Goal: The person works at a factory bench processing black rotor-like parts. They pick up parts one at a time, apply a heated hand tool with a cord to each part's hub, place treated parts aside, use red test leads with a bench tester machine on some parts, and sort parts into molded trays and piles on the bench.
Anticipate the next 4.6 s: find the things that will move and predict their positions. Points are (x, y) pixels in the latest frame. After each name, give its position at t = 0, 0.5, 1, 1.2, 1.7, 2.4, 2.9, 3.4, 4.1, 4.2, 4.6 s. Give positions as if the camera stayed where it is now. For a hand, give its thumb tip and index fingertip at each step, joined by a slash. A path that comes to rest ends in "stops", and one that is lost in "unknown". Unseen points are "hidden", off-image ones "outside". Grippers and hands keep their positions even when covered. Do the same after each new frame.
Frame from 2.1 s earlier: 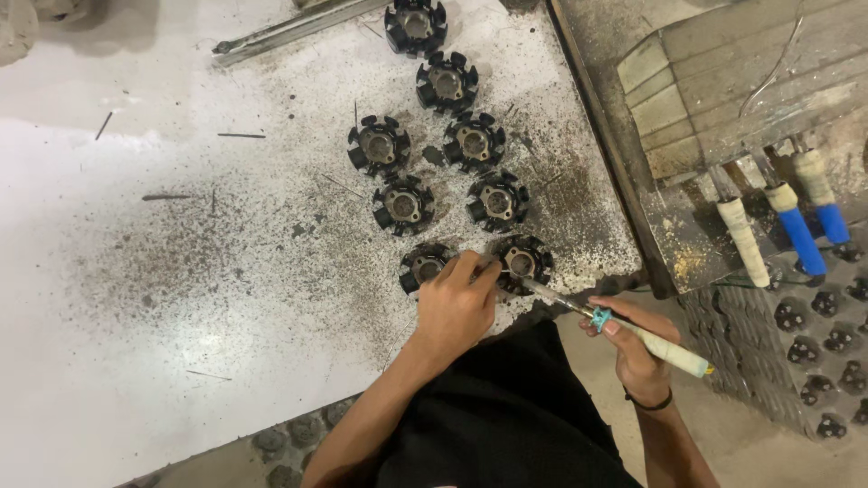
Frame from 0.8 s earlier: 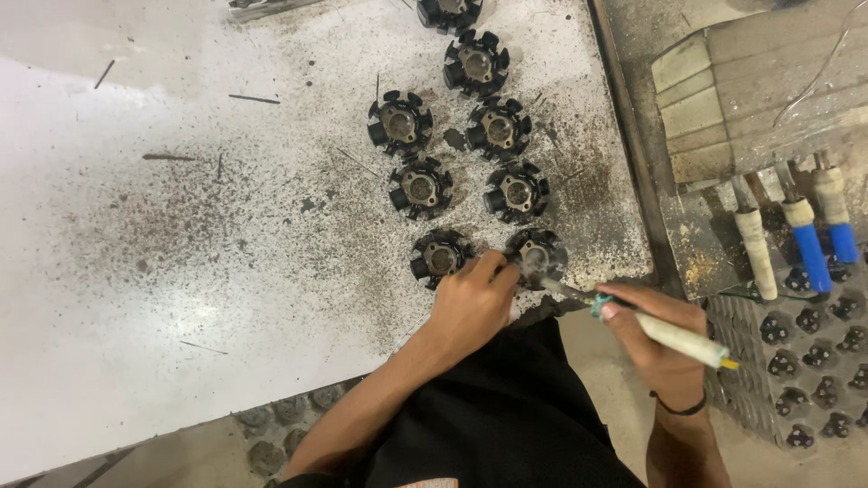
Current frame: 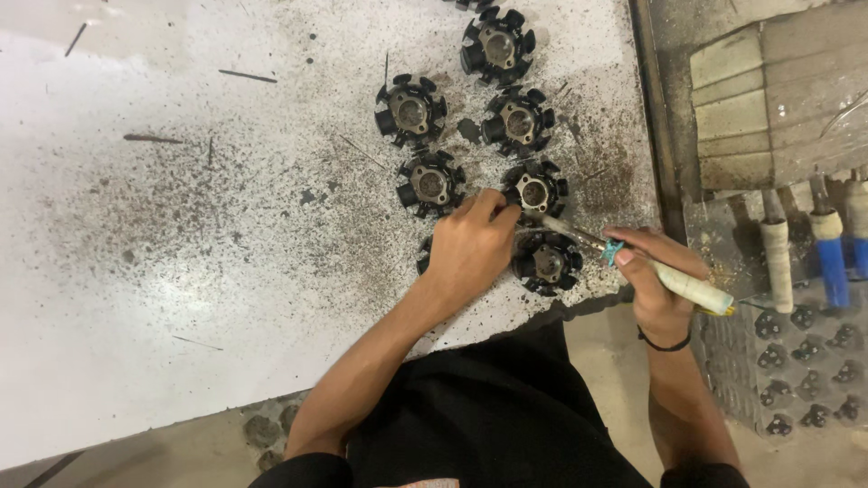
soldering iron with cream handle and teal collar: (632, 259) (656, 224) (625, 180) (625, 175) (641, 131) (611, 88) (609, 39) (588, 1) outside outside (553, 125)
thin solder wire: (526, 230) (522, 230) (512, 163) (513, 163) (517, 160) (500, 93) (505, 90) hidden hidden hidden hidden
left hand: (502, 223)/(511, 215) (488, 231)/(502, 211) (471, 149)/(495, 128) (481, 153)/(496, 143) (492, 143)/(499, 127) (467, 82)/(481, 74) (479, 60)/(482, 54) outside outside outside (379, 126)/(385, 107)
right hand: (620, 250)/(612, 228) (633, 212)/(623, 195) (620, 173)/(610, 154) (613, 167)/(604, 148) (623, 123)/(612, 112) (603, 80)/(592, 67) (597, 30)/(588, 27) outside outside outside (545, 121)/(541, 102)

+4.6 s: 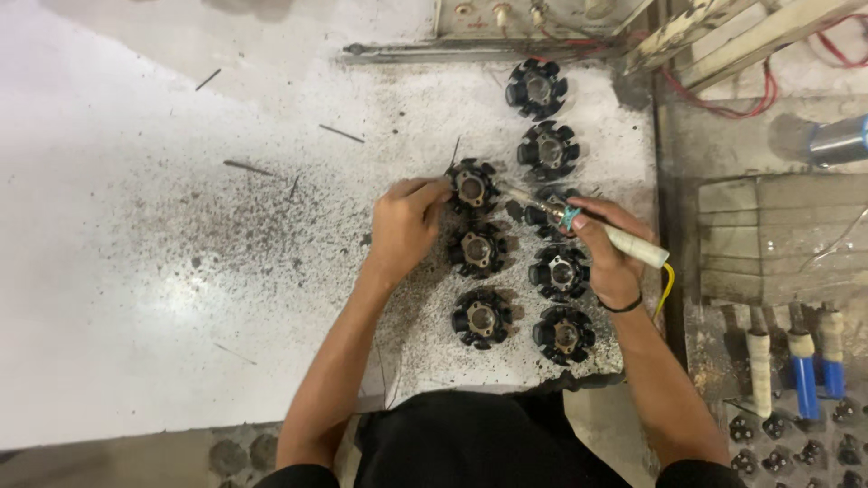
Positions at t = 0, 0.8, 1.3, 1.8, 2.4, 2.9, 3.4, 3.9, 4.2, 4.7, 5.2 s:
soldering iron with cream handle and teal collar: (583, 224) (543, 215) (565, 294) (560, 317) (580, 319) (558, 409) (547, 410) (558, 372) (544, 380) stops
thin solder wire: hidden (475, 216) hidden hidden hidden (466, 345) (465, 337) (463, 329) stops
left hand: (438, 196)/(447, 182) (460, 203)/(461, 195) (436, 255)/(450, 241) (451, 276)/(462, 265) (444, 283)/(450, 275) (452, 352)/(460, 338) (457, 352)/(467, 337) (438, 336)/(455, 315) (447, 334)/(454, 325) (453, 346)/(461, 327) (449, 340)/(459, 324)
right hand: (578, 219)/(575, 203) (527, 206)/(526, 199) (560, 285)/(554, 270) (549, 308)/(552, 286) (577, 314)/(572, 294) (553, 403)/(555, 380) (533, 398)/(537, 377) (561, 374)/(556, 350) (536, 383)/(538, 360) (541, 383)/(541, 358) (544, 384)/(544, 360)

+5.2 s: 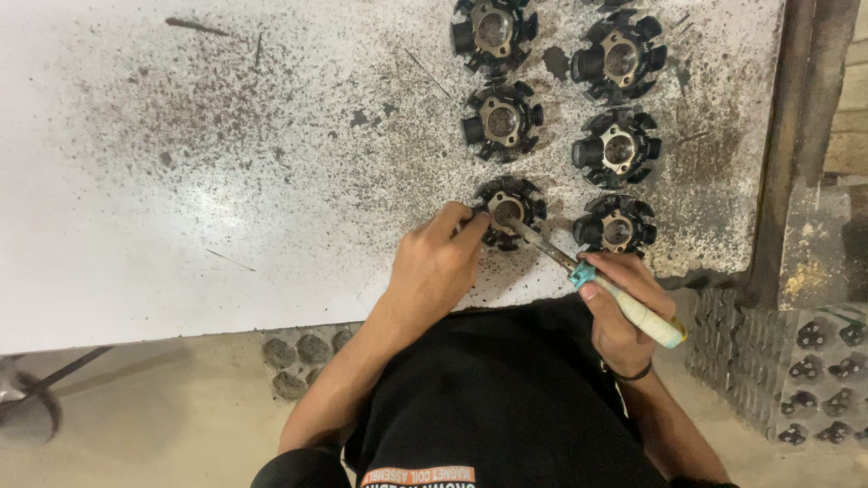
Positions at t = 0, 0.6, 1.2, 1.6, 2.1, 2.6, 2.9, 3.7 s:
soldering iron with cream handle and teal collar: (591, 281) (591, 285) (656, 239) (594, 186) (594, 186) (593, 186) (602, 181) (615, 79)
thin solder wire: (491, 221) (489, 218) (485, 168) (482, 129) (483, 124) (483, 123) (486, 122) hidden
left hand: (471, 236)/(484, 216) (477, 234)/(484, 215) (451, 228)/(470, 208) (453, 144)/(476, 121) (463, 146)/(478, 134) (471, 140)/(479, 133) (467, 142)/(476, 133) (427, 35)/(457, 11)
right hand: (587, 285)/(590, 258) (585, 288)/(590, 260) (659, 248)/(662, 219) (586, 188)/(596, 161) (584, 188)/(591, 159) (583, 190)/(590, 161) (588, 186)/(596, 158) (607, 80)/(616, 54)

